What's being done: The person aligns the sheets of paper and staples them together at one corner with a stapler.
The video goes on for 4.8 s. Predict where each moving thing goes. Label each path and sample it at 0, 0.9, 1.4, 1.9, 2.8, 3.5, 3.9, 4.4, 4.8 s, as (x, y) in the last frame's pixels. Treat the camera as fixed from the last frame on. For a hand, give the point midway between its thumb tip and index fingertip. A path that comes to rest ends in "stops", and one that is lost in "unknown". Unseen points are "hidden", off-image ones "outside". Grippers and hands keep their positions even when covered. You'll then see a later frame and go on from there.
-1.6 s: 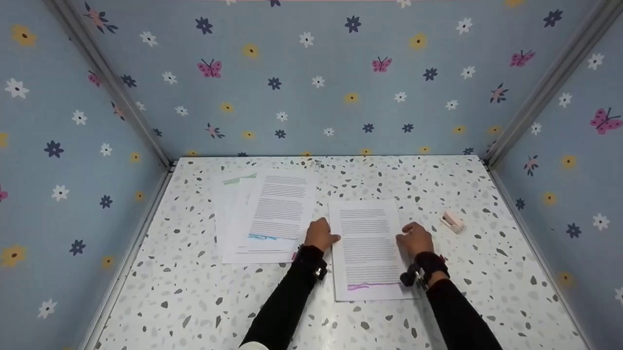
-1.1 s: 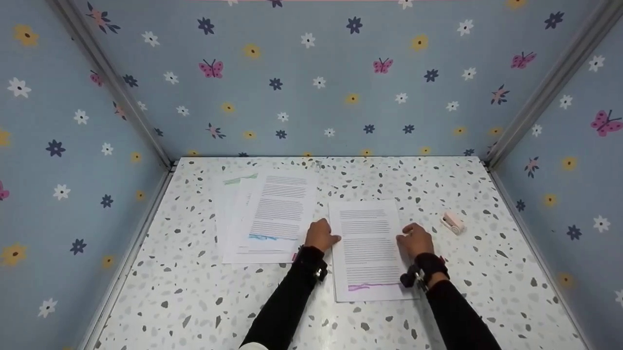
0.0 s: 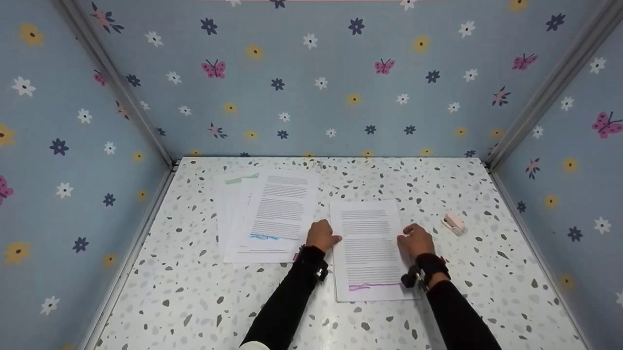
printed sheet with blue mark at bottom: (280, 207) (280, 207) (280, 207) (281, 209) (281, 210) (277, 210) (278, 207) (287, 195) (300, 184)
left hand: (329, 232) (304, 205) (263, 196) (244, 202) (241, 206) (240, 206) (239, 204) (246, 197) (257, 187)
right hand: (396, 231) (387, 210) (338, 195) (314, 204) (308, 210) (301, 212) (303, 209) (314, 194) (328, 182)

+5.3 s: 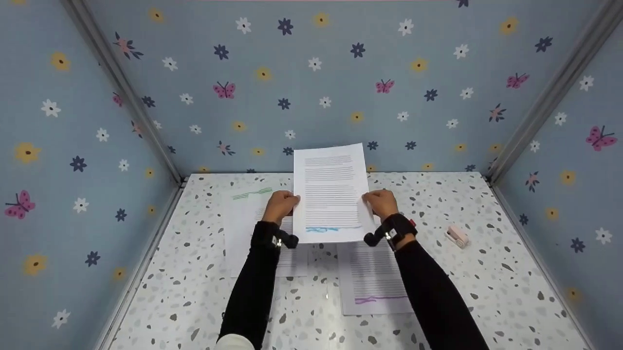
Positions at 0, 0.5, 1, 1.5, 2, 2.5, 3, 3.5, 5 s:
printed sheet with blue mark at bottom: (332, 193) (352, 198) (367, 208) (377, 219) (382, 231) (382, 242) (382, 250) (379, 258) (378, 263)
left hand: (290, 197) (310, 199) (324, 208) (334, 220) (339, 231) (339, 241) (339, 251) (338, 261) (334, 262)
right hand: (356, 192) (375, 197) (391, 205) (400, 218) (405, 230) (406, 239) (404, 248) (404, 256) (404, 258)

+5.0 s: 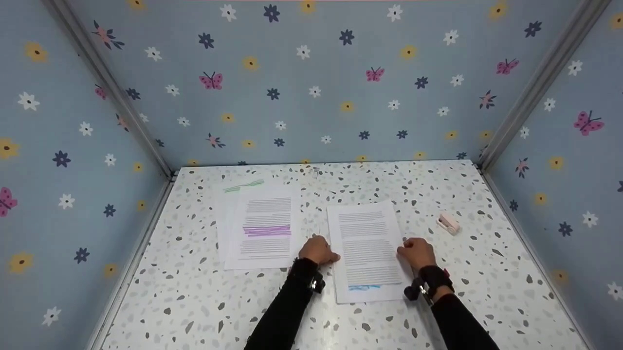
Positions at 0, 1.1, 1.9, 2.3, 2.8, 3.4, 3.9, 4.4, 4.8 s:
left hand: (327, 252) (328, 253) (328, 253) (327, 254) (326, 251) (287, 221) (248, 215) (230, 219) (229, 220)
right hand: (396, 246) (395, 245) (394, 241) (394, 241) (394, 238) (353, 213) (314, 209) (302, 222) (298, 223)

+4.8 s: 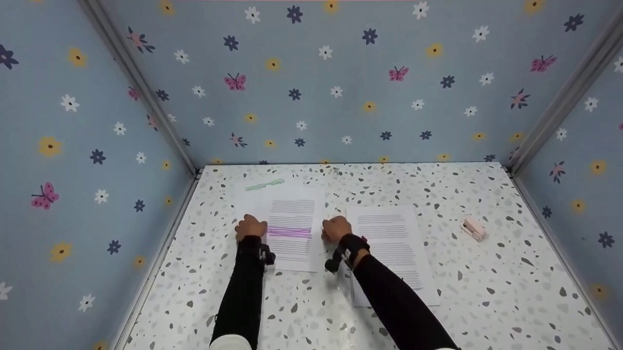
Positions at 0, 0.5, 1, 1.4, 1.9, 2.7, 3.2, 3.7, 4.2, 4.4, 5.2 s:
printed sheet with purple highlight across middle: (290, 227) (293, 229) (295, 229) (295, 226) (296, 218) (311, 201) (331, 197) (355, 199) (374, 207) (380, 213) (392, 233)
left hand: (250, 218) (253, 219) (257, 221) (255, 218) (256, 208) (271, 198) (291, 192) (312, 192) (330, 200) (336, 205) (349, 225)
right hand: (317, 223) (317, 225) (320, 224) (319, 223) (323, 217) (338, 195) (355, 194) (380, 197) (397, 203) (403, 207) (416, 228)

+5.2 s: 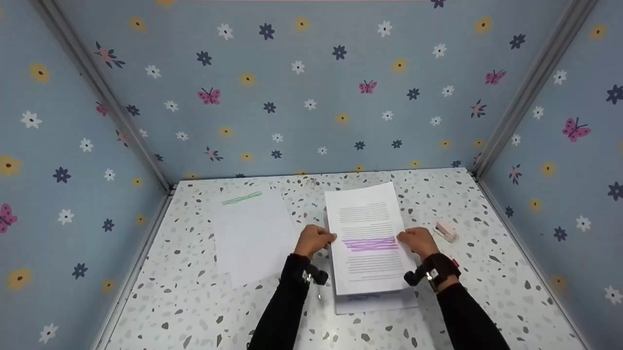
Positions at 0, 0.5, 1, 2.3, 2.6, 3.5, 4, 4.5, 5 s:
printed sheet with purple highlight across middle: (368, 238) (371, 247) (370, 252) (368, 260) stops
left hand: (328, 234) (329, 244) (330, 249) (327, 254) stops
right hand: (391, 233) (393, 243) (398, 249) (396, 252) (396, 253) (392, 253) stops

